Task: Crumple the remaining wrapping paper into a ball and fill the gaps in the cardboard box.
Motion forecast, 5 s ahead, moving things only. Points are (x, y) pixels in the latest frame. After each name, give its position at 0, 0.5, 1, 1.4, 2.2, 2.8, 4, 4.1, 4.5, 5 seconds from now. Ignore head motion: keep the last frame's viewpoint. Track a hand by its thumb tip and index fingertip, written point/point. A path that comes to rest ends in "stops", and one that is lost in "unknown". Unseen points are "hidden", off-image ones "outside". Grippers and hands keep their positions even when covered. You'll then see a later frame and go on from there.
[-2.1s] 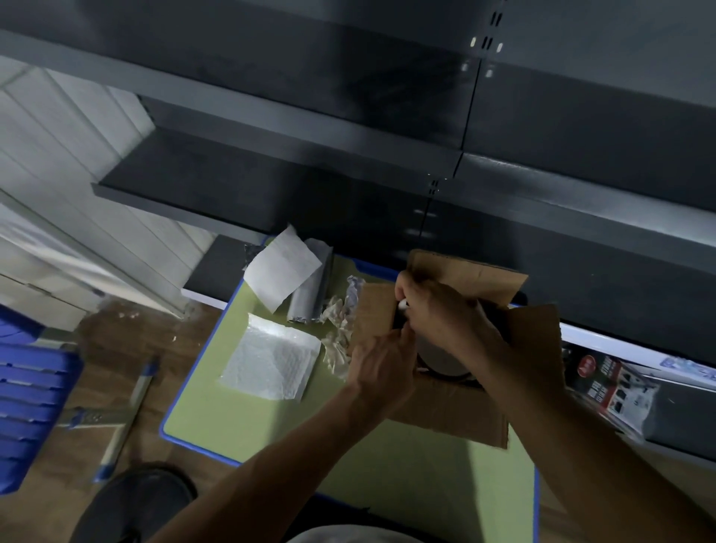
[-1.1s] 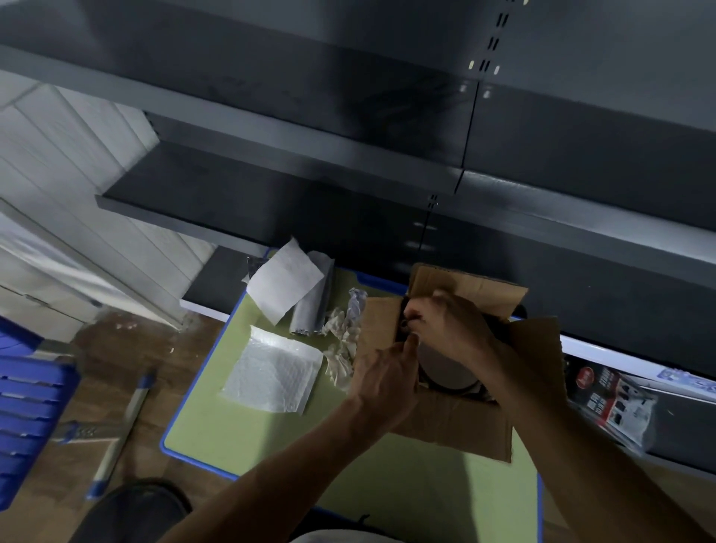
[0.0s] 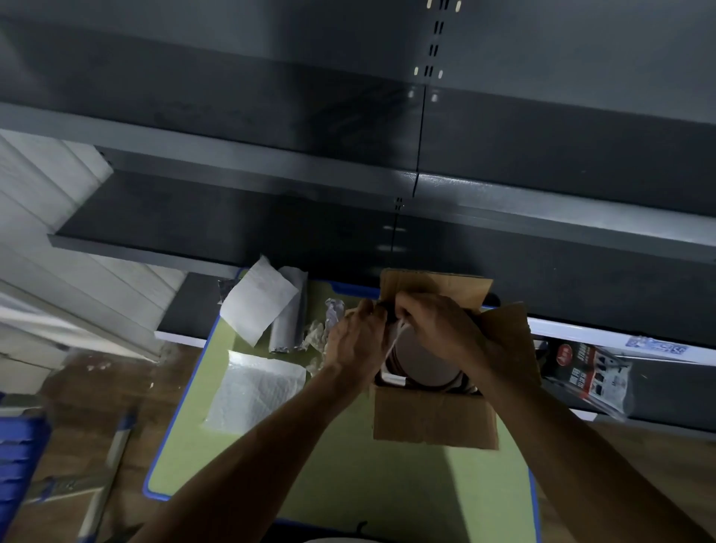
white square foam wrapping sheet: (257, 300) (257, 300) (257, 300) (265, 293) (291, 290) (354, 284) (410, 273) (413, 282) (390, 300) hidden
left hand: (395, 316)/(383, 316) (394, 335)/(384, 320) (285, 342)/(283, 333) (264, 308)/(239, 272) (281, 288)/(278, 279) (343, 262)/(338, 244) (409, 278)/(401, 265) (400, 291)/(396, 276) (402, 329)/(387, 308) (396, 328)/(388, 317)
right hand: (408, 319)/(403, 319) (406, 321)/(385, 306) (319, 317)/(305, 310) (308, 328)/(298, 318) (289, 303)/(299, 269) (343, 311)/(359, 254) (413, 282)/(410, 264) (419, 286)/(411, 268) (407, 302)/(380, 287) (395, 323)/(383, 319)

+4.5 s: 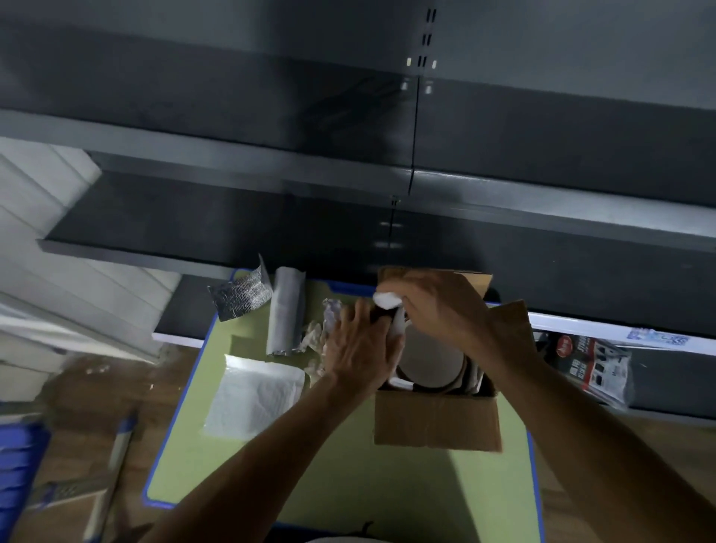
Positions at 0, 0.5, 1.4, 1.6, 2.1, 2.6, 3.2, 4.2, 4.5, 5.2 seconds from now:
small silver foil-backed foam sheet: (242, 293) (242, 293) (242, 293) (242, 293) (242, 293) (242, 293) (242, 293) (242, 293) (238, 289) (226, 266)
left hand: (401, 330)/(386, 309) (395, 329)/(387, 318) (381, 325)/(379, 315) (387, 326)/(381, 318) (401, 355)/(388, 348) (387, 357)/(389, 359) (387, 358)/(392, 363) (231, 325)/(224, 303) (242, 313)/(239, 296) (195, 285)/(201, 276)
right hand: (405, 302)/(378, 288) (394, 324)/(382, 319) (393, 319)/(384, 310) (394, 336)/(383, 327) (401, 338)/(383, 328) (395, 333)/(399, 342) (391, 339)/(393, 342) (300, 332)/(283, 312) (294, 334)/(281, 306) (282, 286)/(277, 261)

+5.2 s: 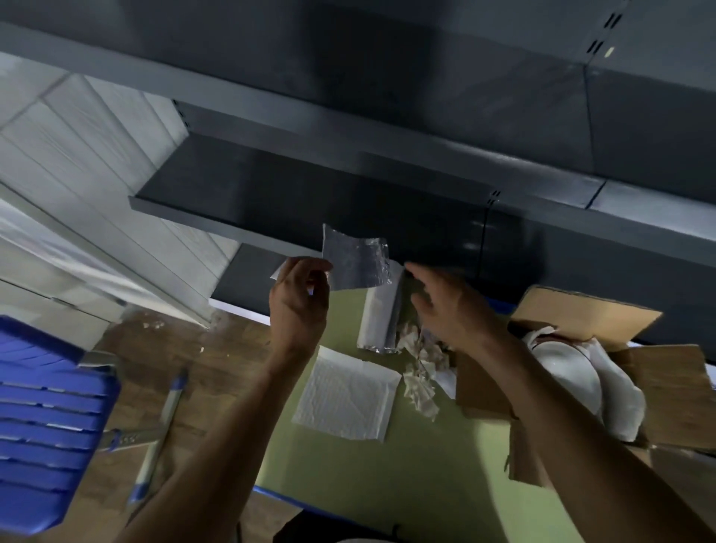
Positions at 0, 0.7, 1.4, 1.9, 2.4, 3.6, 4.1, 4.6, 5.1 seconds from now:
small silver foil-backed foam sheet: (356, 260) (498, 318) (513, 352) (535, 403) (533, 418) (515, 421) (549, 414) (588, 387) (599, 402)
left hand: (320, 276)/(328, 266) (479, 265)/(487, 263) (510, 313)/(508, 296) (549, 390)/(518, 368) (522, 405)/(512, 378) (504, 402)/(499, 386) (536, 406)/(532, 384) (564, 379)/(558, 356) (522, 405)/(555, 372)
right hand: (414, 289)/(406, 260) (520, 274)/(513, 262) (522, 344)/(524, 295) (550, 381)/(549, 374) (539, 393)/(542, 379) (517, 416)/(517, 405) (543, 419)/(550, 400) (581, 395)/(584, 369) (598, 407)/(599, 383)

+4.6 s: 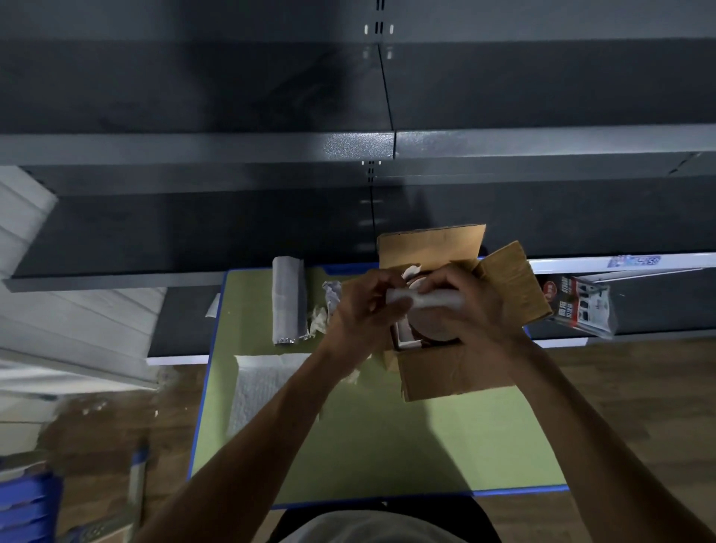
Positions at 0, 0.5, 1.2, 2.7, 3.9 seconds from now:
small silver foil-backed foam sheet: (424, 299) (450, 310) (407, 340) (411, 326) hidden
left hand: (408, 300)/(402, 284) (402, 337)/(419, 300) (406, 314)/(401, 313) (411, 315)/(406, 312) (286, 325)/(272, 308)
right hand: (417, 307)/(420, 287) (453, 315)/(448, 296) (416, 344)/(409, 350) (395, 368)/(403, 360) (360, 306)/(357, 311)

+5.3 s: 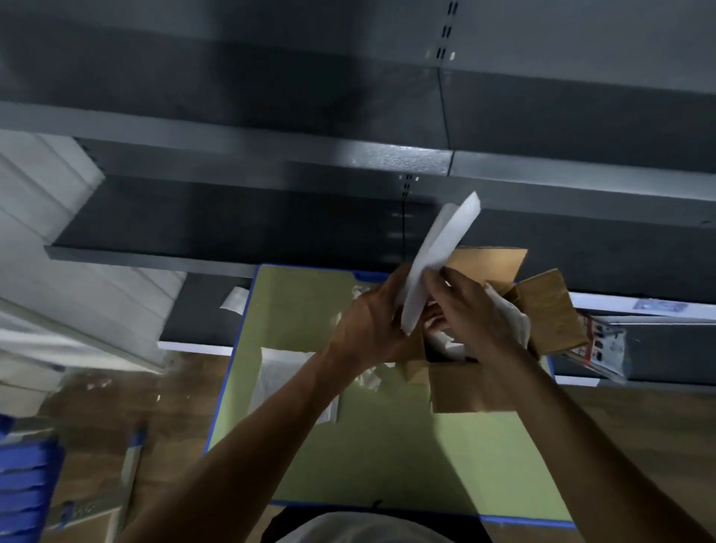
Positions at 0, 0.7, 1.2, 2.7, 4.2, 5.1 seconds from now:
long curled foil-backed foam sheet: (434, 257) (466, 304) (465, 311) (494, 335) (554, 298) (559, 314)
left hand: (419, 318)/(407, 260) (454, 311)/(445, 303) (480, 302)/(449, 266) (494, 342)/(490, 316) (575, 295)/(558, 290) (544, 322)/(533, 308)
right hand: (426, 271)/(418, 283) (469, 291)/(455, 305) (482, 301)/(486, 321) (507, 346)/(487, 320) (547, 314)/(560, 284) (568, 316)/(566, 299)

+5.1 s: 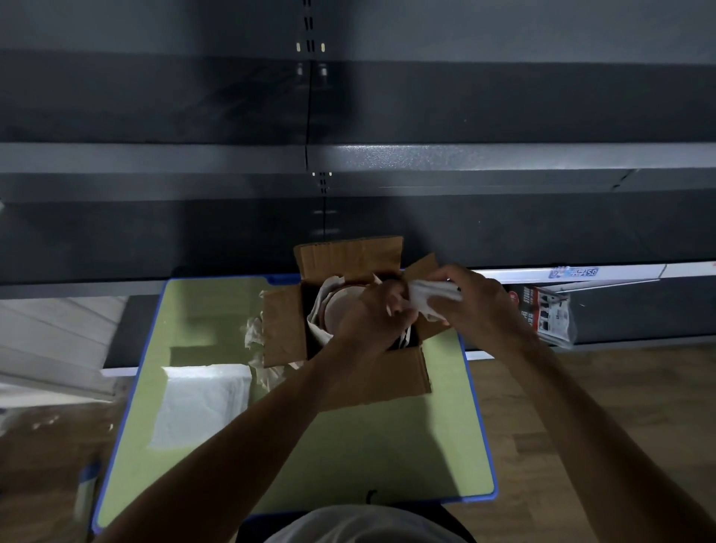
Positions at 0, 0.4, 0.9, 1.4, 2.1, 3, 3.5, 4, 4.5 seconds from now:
long curled foil-backed foam sheet: (431, 298) (426, 321) (401, 337) (401, 326) (403, 334) hidden hidden hidden hidden
left hand: (415, 307)/(408, 295) (394, 313)/(394, 300) (386, 322)/(395, 309) (382, 324)/(390, 318) (390, 329)/(393, 325) (386, 333)/(392, 339) (383, 334)/(392, 336) (311, 317)/(325, 306) (228, 362)/(232, 338)
right hand: (431, 300)/(428, 283) (425, 310)/(422, 304) (394, 313)/(402, 317) (394, 334)/(392, 324) (406, 337)/(405, 332) (422, 349)/(418, 359) (417, 343)/(406, 349) (347, 324)/(338, 322) (265, 378)/(246, 377)

